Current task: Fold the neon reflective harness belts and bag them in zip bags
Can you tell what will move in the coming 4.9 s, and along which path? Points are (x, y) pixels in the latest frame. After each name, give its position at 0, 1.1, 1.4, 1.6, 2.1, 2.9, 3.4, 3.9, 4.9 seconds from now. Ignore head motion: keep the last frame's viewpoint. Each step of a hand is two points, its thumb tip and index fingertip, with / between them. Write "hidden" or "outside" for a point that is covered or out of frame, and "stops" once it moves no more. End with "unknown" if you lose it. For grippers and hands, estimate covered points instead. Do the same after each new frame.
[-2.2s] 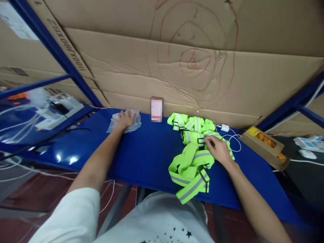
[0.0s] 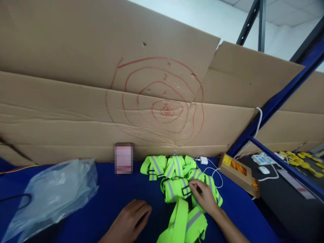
neon yellow reflective harness belt: (182, 224) outside outside (189, 236) (185, 202) (192, 212) (204, 183) (187, 187) (179, 240)
left hand: (148, 212)/(153, 214) outside/(186, 234) (155, 213)/(170, 207) (159, 189)/(173, 180) (159, 173)/(166, 164) (171, 195)/(176, 167) (180, 185)/(178, 174) (169, 168)/(172, 169) outside/(186, 239)
right hand: (191, 186)/(190, 187) (194, 187)/(191, 186) (197, 187)/(193, 186) (196, 192)/(189, 183) (178, 205)/(168, 177) (175, 191)/(169, 171) (195, 150)/(185, 146) (197, 166)/(190, 154) outside

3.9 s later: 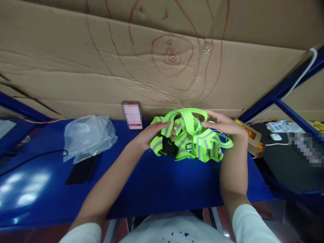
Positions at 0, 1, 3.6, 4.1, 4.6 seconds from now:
neon yellow reflective harness belt: (188, 137) (181, 167) (171, 160) (167, 168) (168, 168)
left hand: (173, 123)/(176, 126) (177, 192)/(185, 174) (116, 133)/(105, 129) unknown
right hand: (202, 124)/(196, 113) (177, 183)/(175, 183) (268, 152)/(266, 144) (271, 154)/(266, 160) (198, 177)/(200, 155)

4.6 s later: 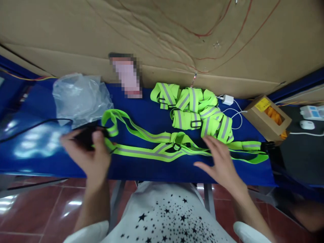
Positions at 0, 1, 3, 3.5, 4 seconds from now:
neon yellow reflective harness belt: (169, 142) (171, 144) (159, 145) (164, 146) (167, 148)
right hand: (200, 159)/(206, 137) (183, 145)/(180, 133) (182, 148)/(172, 140) (190, 161)/(186, 144) (205, 162)/(183, 153)

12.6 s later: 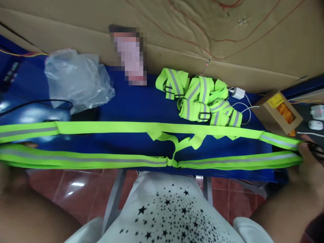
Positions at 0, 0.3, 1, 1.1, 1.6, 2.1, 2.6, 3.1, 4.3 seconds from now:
neon yellow reflective harness belt: (170, 144) (176, 147) (183, 148) (183, 148) (185, 146) (184, 146) (190, 157) (191, 129) (186, 132)
right hand: (296, 146)/(306, 137) (286, 148)/(308, 133) (196, 142)/(198, 117) (195, 141)/(199, 117) (191, 141)/(194, 117) (188, 152)/(200, 119) (205, 173)/(201, 131) (213, 101)/(199, 100) (196, 113)/(198, 95)

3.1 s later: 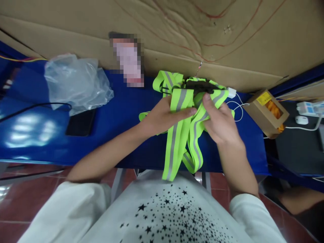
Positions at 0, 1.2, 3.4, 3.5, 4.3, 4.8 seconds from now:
neon yellow reflective harness belt: (186, 122) (182, 127) (170, 142) (170, 143) (165, 147) (159, 150)
left hand: (203, 113)/(202, 101) (195, 114)/(196, 112) unknown
right hand: (204, 95)/(192, 96) (191, 108)/(192, 93) (228, 143)/(228, 142) (228, 144)/(229, 143) (231, 146)/(231, 142) (222, 151)/(225, 142)

